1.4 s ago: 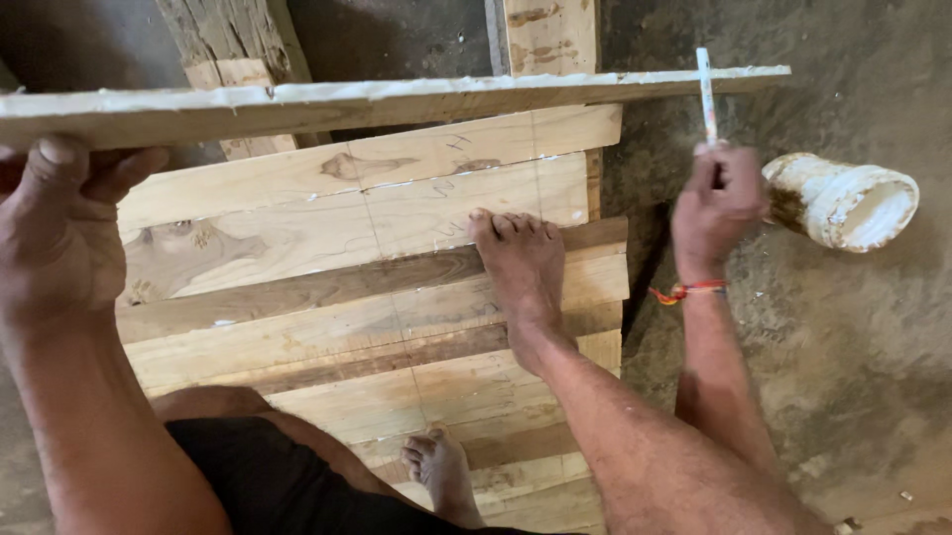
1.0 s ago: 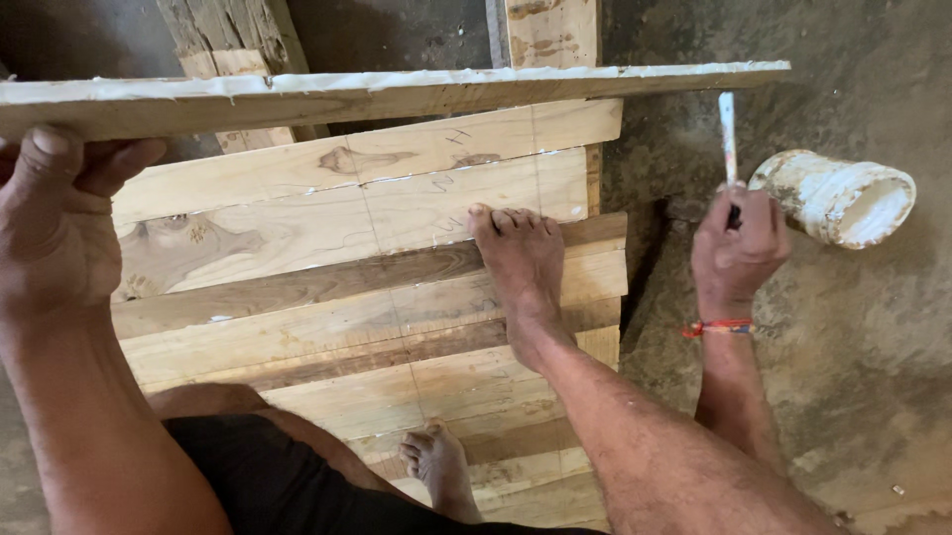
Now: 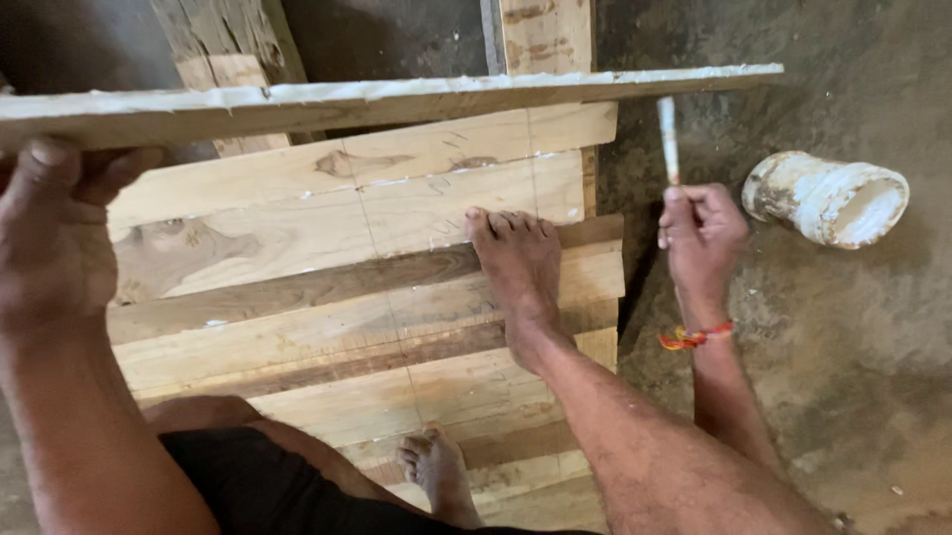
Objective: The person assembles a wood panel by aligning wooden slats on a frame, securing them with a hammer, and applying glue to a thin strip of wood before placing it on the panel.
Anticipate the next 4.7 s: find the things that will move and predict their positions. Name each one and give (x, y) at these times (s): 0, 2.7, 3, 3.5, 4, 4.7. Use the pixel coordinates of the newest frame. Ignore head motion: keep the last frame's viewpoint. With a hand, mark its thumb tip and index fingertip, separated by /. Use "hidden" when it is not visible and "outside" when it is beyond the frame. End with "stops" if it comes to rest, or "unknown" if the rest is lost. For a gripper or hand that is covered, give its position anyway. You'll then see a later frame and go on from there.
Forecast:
long thin pale wooden slat: (364, 104) (407, 112) (381, 118) (382, 122) (377, 125) (369, 127)
thin glue applicator stick: (669, 152) (796, 162) (690, 129) (666, 138) (646, 143) (658, 169)
left hand: (67, 158)/(101, 145) (46, 172)/(79, 186) (49, 179)/(63, 191) (83, 198)/(86, 204) (80, 193)/(79, 194) (85, 190)/(80, 192)
right hand: (674, 187)/(672, 197) (816, 205)/(804, 204) (719, 161)/(714, 157) (674, 190)/(685, 195) (650, 195)/(660, 203) (666, 203)/(671, 210)

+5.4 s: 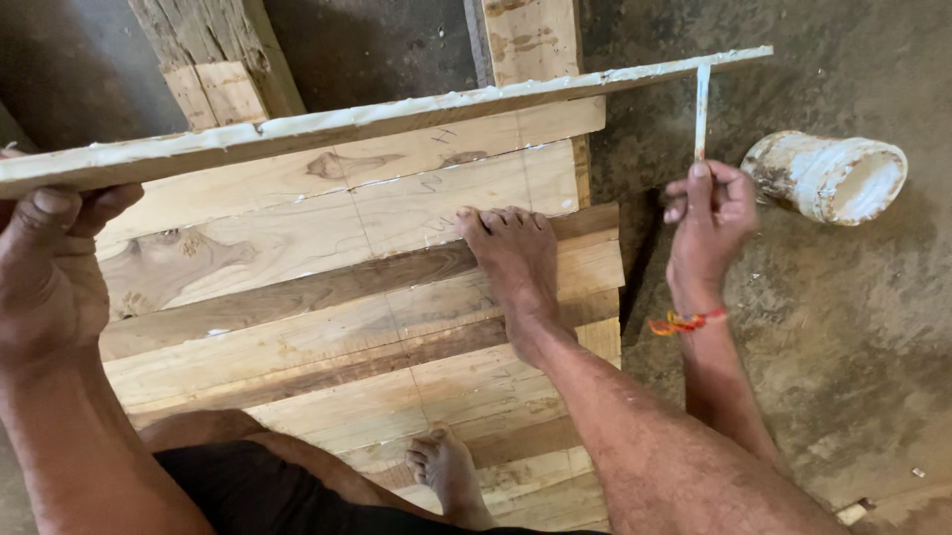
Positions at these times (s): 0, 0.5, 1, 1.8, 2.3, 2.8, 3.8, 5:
long thin pale wooden slat: (360, 120) (358, 123) (359, 121) (356, 122) (359, 126) (359, 139) (298, 148) (264, 62)
thin glue applicator stick: (701, 119) (690, 141) (679, 145) (707, 110) (741, 166) (712, 235) (680, 245) (680, 245)
left hand: (67, 199)/(69, 205) (70, 200)/(69, 203) (73, 199)/(87, 204) (63, 196)/(85, 205) (54, 203)/(89, 217) (64, 203)/(54, 200) (14, 179)/outside (9, 371)/outside
right hand: (699, 165)/(695, 170) (675, 189)/(680, 197) (671, 186)/(675, 190) (690, 158)/(688, 164) (720, 211)/(711, 199) (717, 264)/(716, 248) (585, 84)/(575, 75) (357, 13)/(379, 23)

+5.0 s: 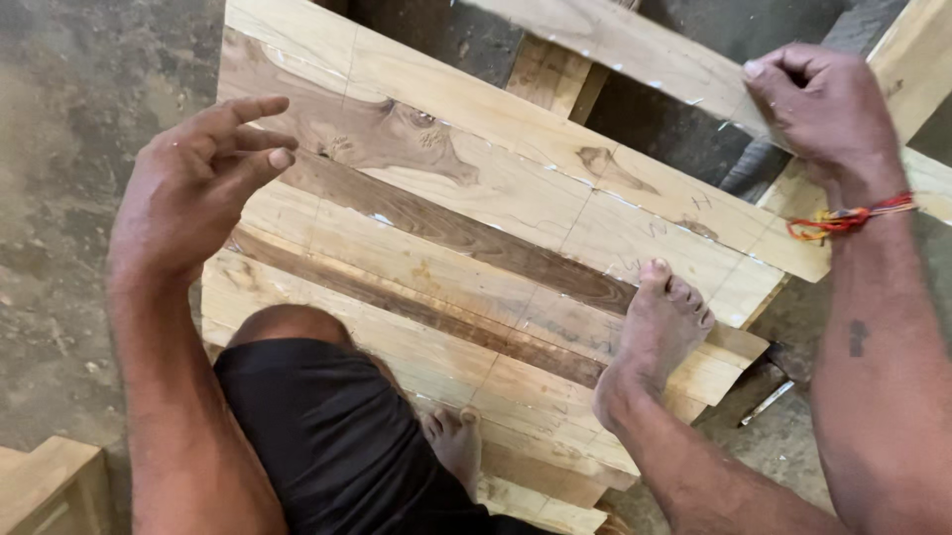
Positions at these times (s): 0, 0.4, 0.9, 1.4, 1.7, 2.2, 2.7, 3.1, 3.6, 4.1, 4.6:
long thin pale wooden slat: (632, 48) (576, 60) (556, 58) (550, 62) (550, 62) (550, 62) (550, 62) (550, 62) (550, 62) (539, 82) (532, 87)
dark-handled hammer: (759, 374) (759, 374) (759, 374) (759, 374) (759, 374) (732, 416) (854, 420) outside outside outside outside
left hand: (287, 159)/(281, 105) (322, 149)/(319, 107) (373, 141)/(357, 128) (403, 163)/(366, 126) (402, 165)/(364, 126) (398, 167)/(364, 124) (394, 173)/(362, 131) (392, 152)/(371, 116) (499, 70)/(486, 44) (687, 119)/(672, 93) (681, 125)/(669, 101)
right hand: (744, 69)/(745, 87) (675, 68)/(676, 82) (659, 73)/(668, 83) (783, 262)/(781, 262) (647, 274)/(648, 282) (640, 290)/(663, 295) (617, 209)/(665, 205) (641, 158)/(644, 165) (651, 176)/(655, 163) (650, 171)/(649, 171) (646, 175)/(652, 163)

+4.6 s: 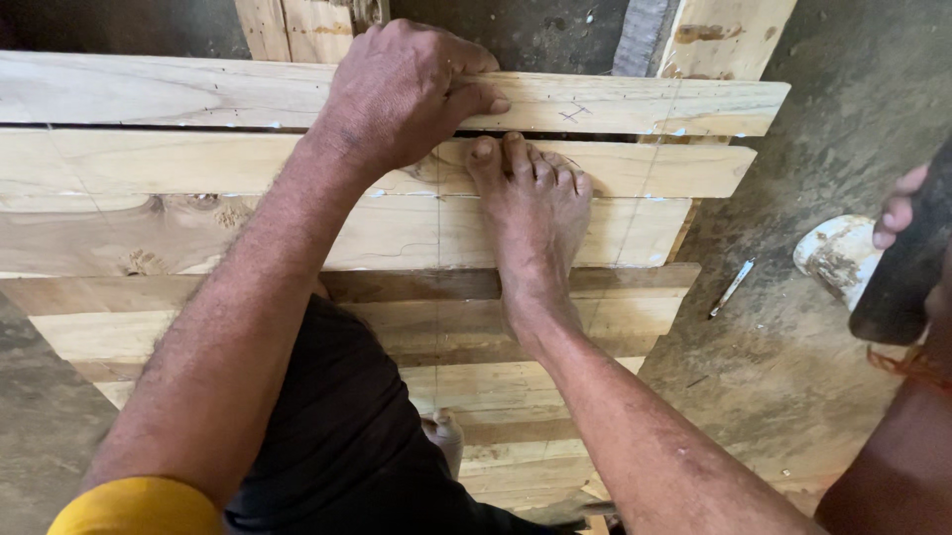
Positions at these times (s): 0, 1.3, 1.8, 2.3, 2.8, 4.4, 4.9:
dark-handled hammer: (915, 253) (907, 190) (886, 98) (795, 76) (795, 62) (735, 53) (665, 54)
left hand: (504, 100)/(484, 67) (496, 93)/(475, 88) stops
right hand: (496, 164)/(497, 146) (495, 141)/(518, 140) (498, 140)/(514, 151) (496, 144)/(517, 144) (494, 141)/(516, 143) (488, 148)/(486, 177) (481, 152)/(492, 179)

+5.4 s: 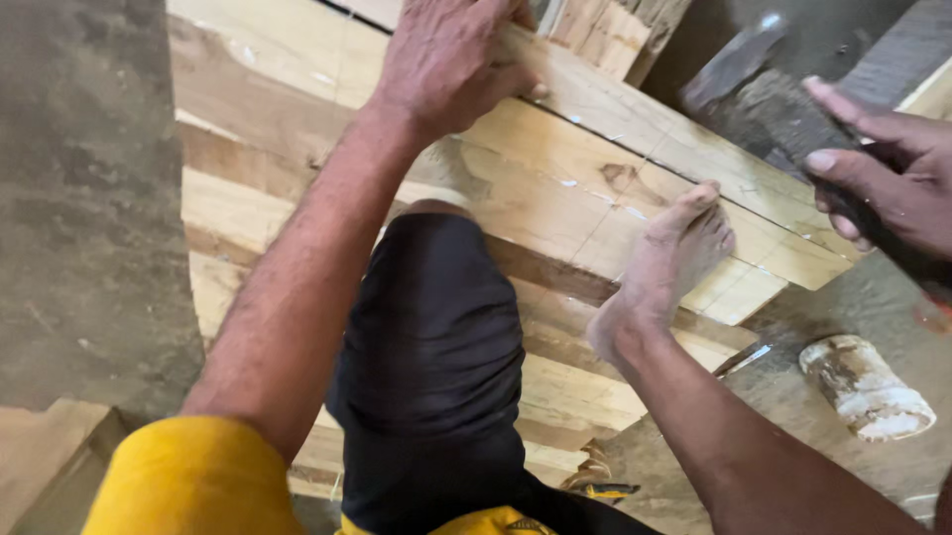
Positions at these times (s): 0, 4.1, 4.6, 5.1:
long thin pale wooden slat: (562, 82) (515, 73) (487, 106) (553, 83)
dark-handled hammer: (826, 156) (928, 246) outside hidden
left hand: (531, 89)/(512, 30) outside outside outside
right hand: (693, 190)/(671, 208) (707, 174)/(686, 182) (707, 177)/(675, 194) (683, 188)/(669, 205)

